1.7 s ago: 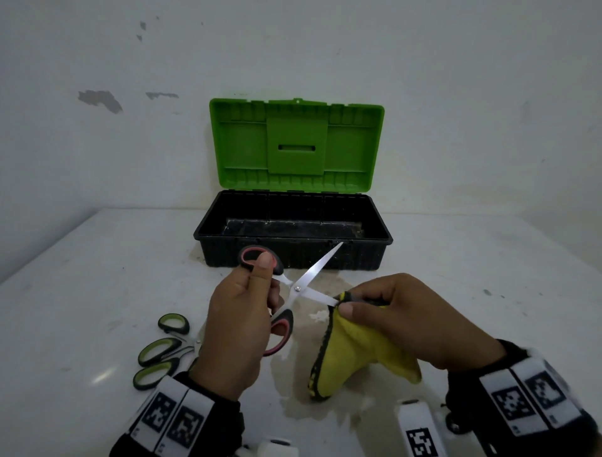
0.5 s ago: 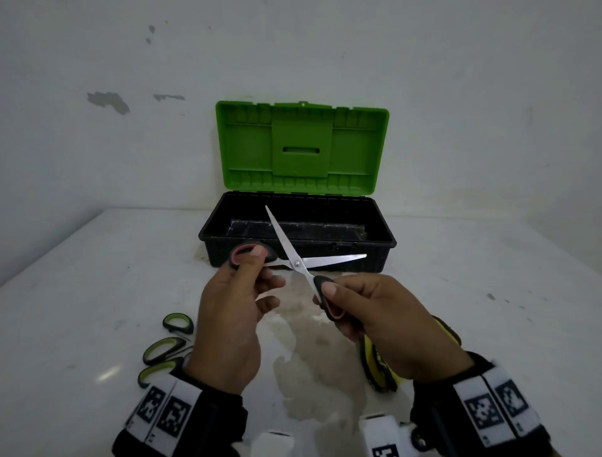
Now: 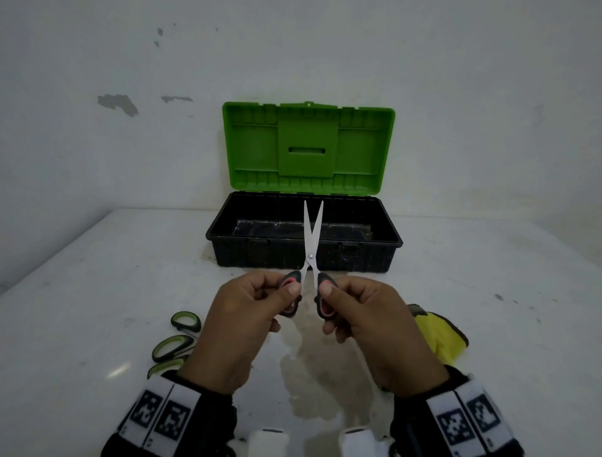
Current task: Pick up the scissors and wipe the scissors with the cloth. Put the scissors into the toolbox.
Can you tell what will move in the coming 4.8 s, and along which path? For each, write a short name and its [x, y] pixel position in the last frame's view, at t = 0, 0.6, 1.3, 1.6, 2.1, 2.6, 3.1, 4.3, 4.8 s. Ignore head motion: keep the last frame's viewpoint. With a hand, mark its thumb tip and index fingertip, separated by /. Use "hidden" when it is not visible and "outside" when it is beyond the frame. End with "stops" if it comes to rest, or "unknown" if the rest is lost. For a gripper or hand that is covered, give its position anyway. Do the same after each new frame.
red-handled scissors: [310, 257] [297, 258] hidden hidden hidden hidden [271, 229] stops
left hand: [294, 283]/[297, 280] [274, 285]/[275, 279] unknown
right hand: [323, 287]/[320, 307] [340, 271]/[322, 294] unknown

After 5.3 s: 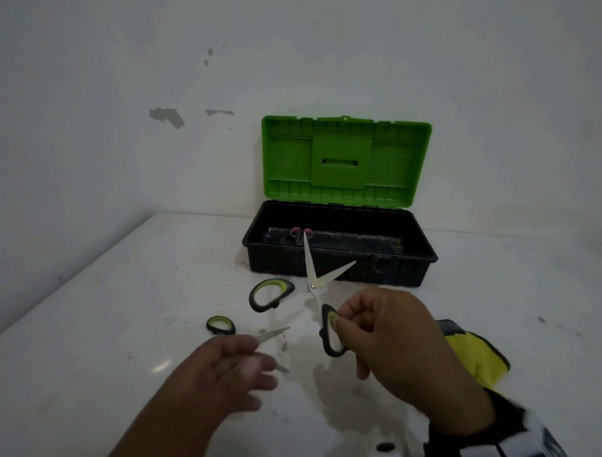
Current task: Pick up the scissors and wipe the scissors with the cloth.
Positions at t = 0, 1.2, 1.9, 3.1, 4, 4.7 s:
green-handled scissors: hidden [359, 303] [353, 289] [346, 288] stops
yellow cloth with dark trim: [473, 354] [420, 363] [407, 347] [358, 355] [354, 349] [346, 349]

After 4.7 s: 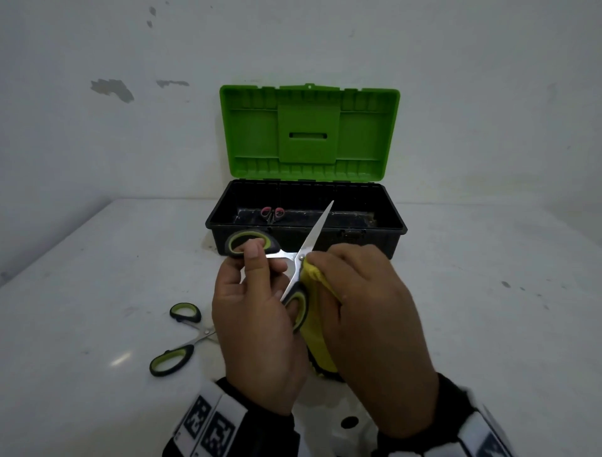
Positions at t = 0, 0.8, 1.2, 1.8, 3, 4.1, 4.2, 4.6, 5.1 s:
green-handled scissors: [300, 257] [300, 257] [300, 257] [304, 242] [297, 274] [308, 276] [309, 277] [306, 276] [304, 276]
yellow cloth with dark trim: [318, 325] [318, 322] [323, 317] [334, 322] [338, 320] [326, 330] [337, 317] [351, 310] [359, 308]
left hand: [251, 240]/[275, 245] [256, 238]/[282, 244] [249, 238]/[270, 232] [257, 253]/[271, 246] [251, 299]/[270, 284] [263, 293]/[284, 264] [266, 297]/[284, 266] [262, 298]/[279, 276] [263, 292]/[277, 278]
right hand: [320, 277]/[314, 263] [322, 268]/[316, 253] [333, 264]/[326, 245] [356, 284]/[350, 266] [344, 283]/[337, 263] [348, 275]/[338, 256] [360, 270]/[351, 249] [367, 266]/[359, 246] [380, 265]/[372, 246]

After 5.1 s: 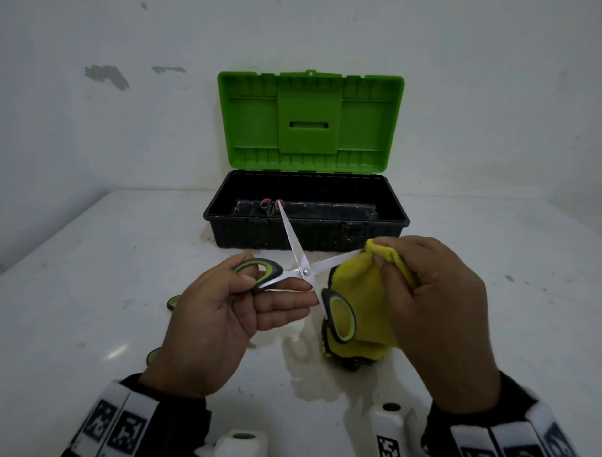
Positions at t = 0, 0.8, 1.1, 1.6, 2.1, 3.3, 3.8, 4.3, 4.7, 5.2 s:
green-handled scissors: [306, 271] [307, 266] [308, 265] [311, 269] [308, 272] [322, 271] [315, 267] [322, 251] [319, 257] [309, 258]
yellow cloth with dark trim: [363, 305] [328, 322] [327, 324] [342, 317] [381, 303] [358, 311] [358, 313] [342, 317] [347, 312] [329, 318]
left hand: [264, 288]/[277, 274] [253, 278]/[266, 240] [255, 278]/[275, 243] [259, 283]/[277, 268] [259, 279]/[281, 276] [271, 285]/[292, 267] [268, 253]/[291, 265] [259, 240]/[294, 246] [259, 246]/[289, 248] [259, 247]/[278, 245]
right hand: [385, 260]/[377, 241] [338, 279]/[323, 262] [337, 271]/[321, 255] [353, 269]/[340, 252] [405, 248]/[398, 240] [366, 266]/[363, 257] [362, 273]/[364, 257] [351, 280]/[353, 267] [359, 273]/[358, 254] [341, 267]/[336, 266]

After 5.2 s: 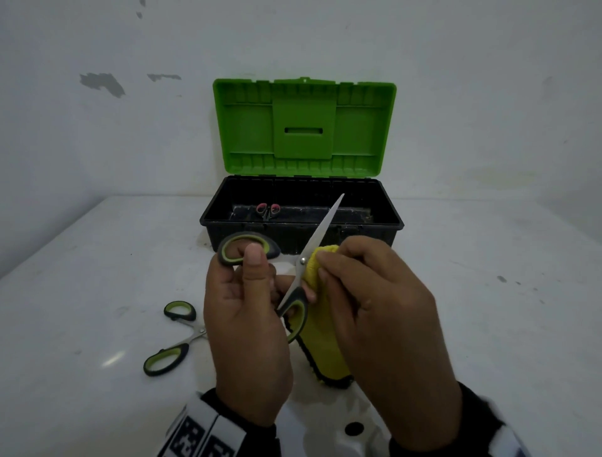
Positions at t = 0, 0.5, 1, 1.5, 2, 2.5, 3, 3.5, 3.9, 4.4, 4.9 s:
green-handled scissors: [302, 260] [298, 262] [297, 260] [291, 260] [275, 260] [279, 263] [261, 264] [281, 288] [284, 291] [292, 292] [292, 291]
yellow cloth with dark trim: [322, 318] [328, 319] [327, 319] [357, 325] [324, 325] [322, 338] [351, 350] [348, 332] [322, 345] [336, 341] [325, 348]
left hand: [252, 250]/[271, 248] [239, 251]/[265, 251] [236, 251]/[266, 252] [235, 250]/[262, 242] [244, 240]/[270, 259] [250, 242]/[273, 260] [234, 237]/[257, 255] [264, 251]/[278, 274] [270, 251]/[283, 279] [281, 251]/[291, 284] [285, 255]/[292, 287]
right hand: [333, 268]/[329, 268] [345, 271]/[337, 264] [341, 266]/[332, 251] [375, 264]/[366, 248] [334, 278]/[327, 260] [333, 292]/[328, 280] [366, 307]/[358, 303] [343, 276]/[331, 259] [302, 305]/[300, 278] [331, 289]/[320, 270] [314, 301]/[305, 282]

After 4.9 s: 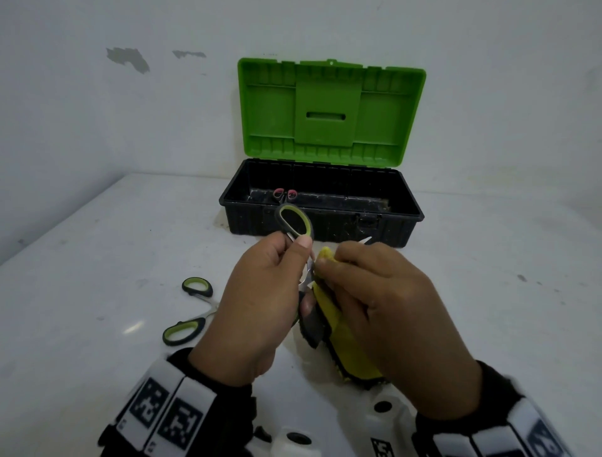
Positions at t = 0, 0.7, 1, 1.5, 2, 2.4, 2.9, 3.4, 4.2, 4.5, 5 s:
yellow cloth with dark trim: [342, 328] [355, 321] [366, 310] [379, 304] [355, 321] [349, 324] [359, 312] [360, 308] [356, 312] [341, 310] [324, 306]
left hand: [307, 234]/[313, 266] [304, 234]/[314, 272] [303, 236]/[313, 272] [290, 238]/[302, 267] [299, 237]/[302, 264] [301, 235]/[303, 266] [299, 234]/[301, 266] [296, 233]/[304, 268] [306, 235]/[314, 272] [306, 233]/[311, 269] [299, 237]/[301, 273]
right hand: [335, 282]/[325, 263] [358, 259]/[348, 249] [376, 242]/[365, 234] [387, 243]/[376, 229] [345, 273]/[332, 263] [340, 275]/[330, 266] [357, 257]/[345, 253] [361, 253]/[349, 248] [342, 260]/[334, 246] [337, 266]/[330, 250] [321, 277]/[310, 262]

